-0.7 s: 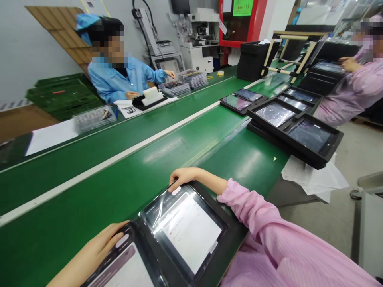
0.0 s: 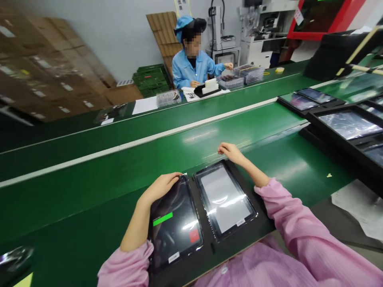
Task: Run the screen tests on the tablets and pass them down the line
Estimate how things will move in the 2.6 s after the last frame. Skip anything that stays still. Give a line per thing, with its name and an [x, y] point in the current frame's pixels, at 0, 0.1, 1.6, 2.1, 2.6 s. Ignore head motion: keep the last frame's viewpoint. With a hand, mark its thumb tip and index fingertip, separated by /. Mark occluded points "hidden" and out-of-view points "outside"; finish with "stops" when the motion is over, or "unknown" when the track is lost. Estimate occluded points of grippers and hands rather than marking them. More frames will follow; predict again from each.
left hand: [179, 176]/[183, 176] [179, 179]/[183, 177] [189, 197]/[189, 189] unknown
right hand: [220, 149]/[217, 153] [222, 151]/[218, 154] [230, 172]/[229, 167] [227, 171]/[231, 171] [229, 171]/[230, 171]

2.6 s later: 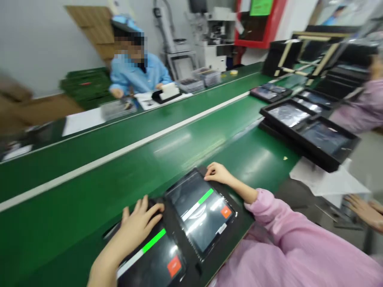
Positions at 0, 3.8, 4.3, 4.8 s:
left hand: [156, 215]/[159, 209] [95, 234]/[125, 217] [91, 236]/[124, 219] [111, 245]/[110, 221]

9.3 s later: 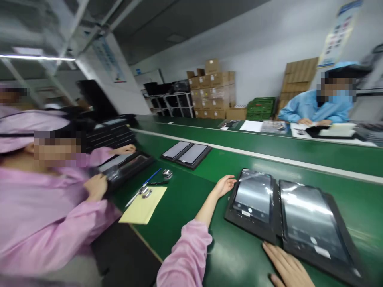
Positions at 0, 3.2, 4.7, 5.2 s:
black foam tray with two tablets: [279, 214] outside stops
black foam tray with two tablets: [187, 153] [210, 157] [265, 262] [279, 271]
left hand: [230, 176]/[233, 177] [217, 167]/[222, 164] [219, 199]/[224, 192] [230, 208]/[234, 188]
right hand: [271, 263]/[264, 239] [297, 222]/[288, 216] unknown

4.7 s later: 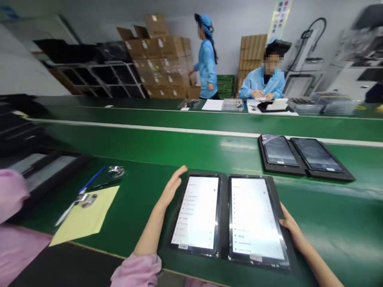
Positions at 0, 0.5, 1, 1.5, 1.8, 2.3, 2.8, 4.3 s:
black foam tray with two tablets: [224, 218] [235, 219] stops
left hand: [181, 182]/[187, 174] [195, 186]/[198, 168] [200, 198]/[196, 169] [192, 219]/[196, 178] [197, 200]/[191, 170] [197, 203]/[195, 173] [202, 185]/[199, 166] [226, 178]/[230, 177]

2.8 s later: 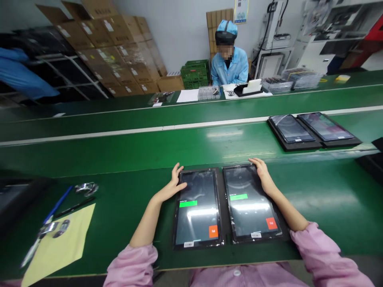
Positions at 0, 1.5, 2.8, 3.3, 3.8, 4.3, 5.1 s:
left hand: [187, 181]/[182, 163] [210, 169]/[215, 167] [220, 169]/[218, 169] [217, 182]/[223, 176] [211, 171]/[216, 164] [205, 183]/[213, 164] [204, 195]/[214, 167]
right hand: [258, 169]/[247, 161] [258, 165]/[248, 171] [256, 164]/[253, 166] [271, 159]/[255, 163] [260, 165]/[254, 168] [250, 180]/[252, 160] [251, 194]/[250, 161]

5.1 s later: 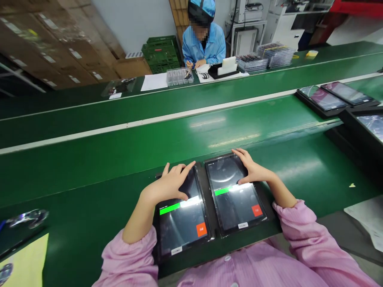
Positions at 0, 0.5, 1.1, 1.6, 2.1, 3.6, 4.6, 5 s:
left hand: [187, 194]/[194, 162] [190, 202]/[197, 172] [197, 198]/[200, 179] [185, 178]/[198, 175] [181, 175]/[193, 165] [160, 176]/[163, 164] [155, 166]/[160, 166] [153, 162]/[157, 162]
right hand: [236, 183]/[232, 149] [245, 170]/[244, 160] [249, 172]/[247, 169] [247, 172]/[246, 166] [246, 155]/[245, 154] [243, 152]/[238, 150] stops

